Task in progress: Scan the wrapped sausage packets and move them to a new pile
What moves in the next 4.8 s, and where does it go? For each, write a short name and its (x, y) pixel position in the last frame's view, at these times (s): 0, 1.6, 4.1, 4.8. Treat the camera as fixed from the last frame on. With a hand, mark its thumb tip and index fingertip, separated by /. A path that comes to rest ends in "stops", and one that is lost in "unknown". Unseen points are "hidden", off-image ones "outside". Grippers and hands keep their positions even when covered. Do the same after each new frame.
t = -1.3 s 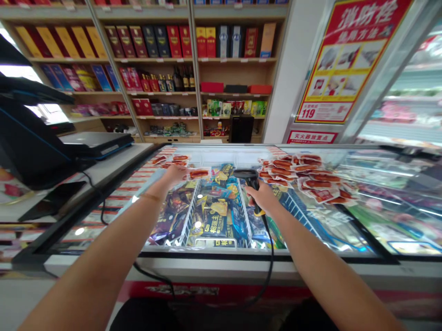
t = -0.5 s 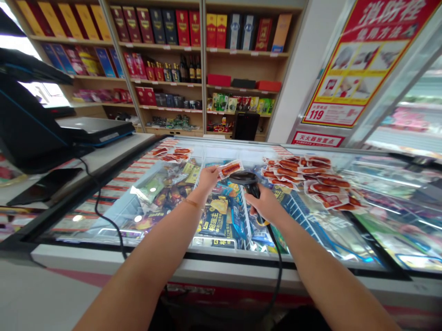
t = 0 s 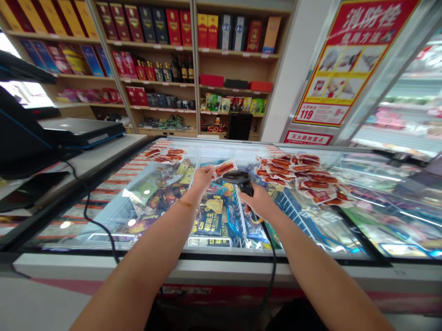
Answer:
black corded barcode scanner: (242, 181) (320, 167) (255, 170) (257, 171)
wrapped sausage packet: (224, 169) (268, 161) hidden hidden
left hand: (218, 167)/(218, 171) (263, 154)/(261, 150) unknown
right hand: (239, 195)/(242, 194) (310, 176)/(315, 178) (253, 183)/(255, 180) (253, 183)/(256, 181)

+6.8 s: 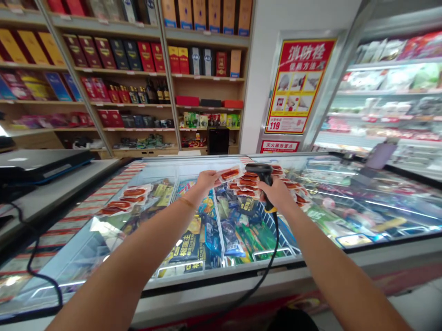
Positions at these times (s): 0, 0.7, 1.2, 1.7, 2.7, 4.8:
black corded barcode scanner: (263, 175) (244, 179) (229, 190) (228, 191) (213, 201) (218, 190)
wrapped sausage packet: hidden hidden (131, 195) (159, 191) (195, 187) hidden
left hand: (224, 174)/(221, 175) (195, 176)/(196, 171) unknown
right hand: (256, 183)/(260, 184) (239, 185)/(242, 185) (224, 200)/(229, 198) (224, 202)/(227, 200) (213, 217)/(216, 214) (213, 199)/(217, 197)

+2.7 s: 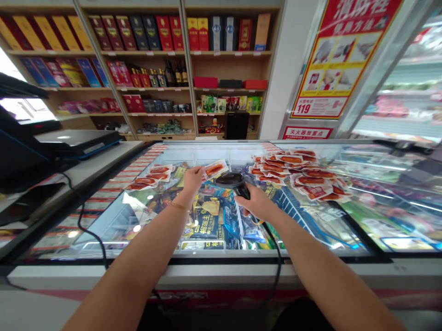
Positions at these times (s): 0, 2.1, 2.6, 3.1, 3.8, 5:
black corded barcode scanner: (235, 183) (241, 172) (242, 177) (241, 177) (230, 180) (236, 175)
wrapped sausage packet: hidden hidden hidden (169, 176) (202, 166) (205, 166)
left hand: (204, 169)/(207, 168) (160, 169)/(150, 166) unknown
right hand: (235, 199)/(237, 197) (235, 181)/(239, 180) (237, 187)/(242, 185) (236, 188)/(241, 187) (225, 193)/(231, 191) (232, 189)/(237, 187)

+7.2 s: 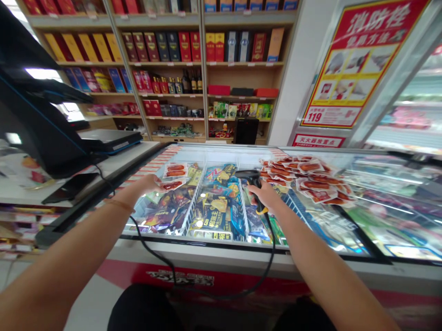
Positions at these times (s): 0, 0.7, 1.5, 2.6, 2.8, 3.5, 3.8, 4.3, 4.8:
black corded barcode scanner: (253, 179) (254, 176) (243, 180) (348, 165) (336, 164) (249, 171) (254, 175) (246, 177) (237, 181)
wrapped sausage packet: (172, 185) (226, 166) (224, 167) (296, 157) (295, 158) hidden hidden hidden hidden
wrapped sausage packet: (175, 174) (175, 174) (175, 174) (175, 174) (175, 174) (180, 173) (182, 173) (210, 173) (210, 168)
left hand: (165, 191)/(160, 185) (220, 169)/(219, 168) (219, 172)/(217, 167) (288, 154)/(289, 154) (281, 155)/(279, 153) (181, 169)/(174, 166) (184, 171)/(175, 171) (205, 174)/(205, 174) (205, 168)/(206, 167)
right hand: (246, 187)/(250, 187) (248, 185)/(252, 185) (240, 192)/(244, 192) (336, 170)/(341, 173) (324, 171)/(331, 173) (244, 180)/(248, 180) (248, 183)/(252, 182) (241, 187)/(245, 187) (233, 193)/(238, 192)

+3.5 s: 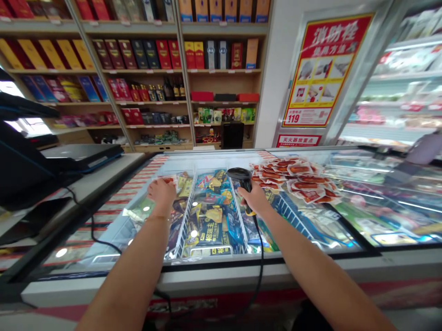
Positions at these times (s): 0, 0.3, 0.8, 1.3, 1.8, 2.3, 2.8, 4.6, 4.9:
black corded barcode scanner: (242, 178) (247, 183) (240, 186) (231, 190) (228, 193) (239, 183) (324, 160) (239, 184) (238, 183)
wrapped sausage packet: (169, 186) (172, 186) (202, 183) (202, 178) (204, 180) (207, 178) (275, 154) hidden hidden
wrapped sausage packet: (166, 180) (166, 180) (166, 180) (166, 180) (166, 180) (166, 180) (166, 180) hidden (197, 170)
left hand: (171, 182)/(163, 180) (174, 184)/(164, 184) (197, 185)/(196, 185) (196, 179)/(198, 177) (199, 180)/(200, 178) (201, 180)/(202, 178) (271, 154)/(270, 153) unknown
right hand: (238, 189)/(242, 187) (242, 191)/(246, 190) (236, 197)/(240, 196) (229, 204)/(233, 202) (228, 208)/(232, 207) (237, 196)/(241, 194) (311, 167)/(318, 168) (233, 195)/(238, 193) (233, 194)/(238, 193)

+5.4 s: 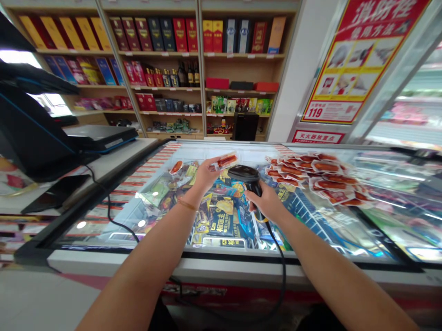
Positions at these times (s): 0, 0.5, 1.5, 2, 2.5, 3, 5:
black corded barcode scanner: (248, 178) (246, 180) (376, 168) (400, 178) (313, 171) (267, 177) (265, 182)
wrapped sausage packet: (226, 161) (226, 161) (301, 157) (328, 159) hidden hidden hidden
wrapped sausage packet: (177, 167) (177, 167) (177, 167) (177, 167) (177, 167) (177, 166) (231, 165)
left hand: (221, 172)/(220, 159) (221, 172)/(221, 159) (289, 167)/(292, 153) (333, 179)/(329, 169) (236, 170)/(231, 160) (182, 168)/(177, 166) (225, 174)/(228, 161)
right hand: (244, 192)/(249, 191) (244, 194)/(248, 193) (358, 174)/(365, 176) (378, 183)/(387, 186) (302, 178)/(306, 178) (261, 186)/(265, 185) (261, 194)/(264, 196)

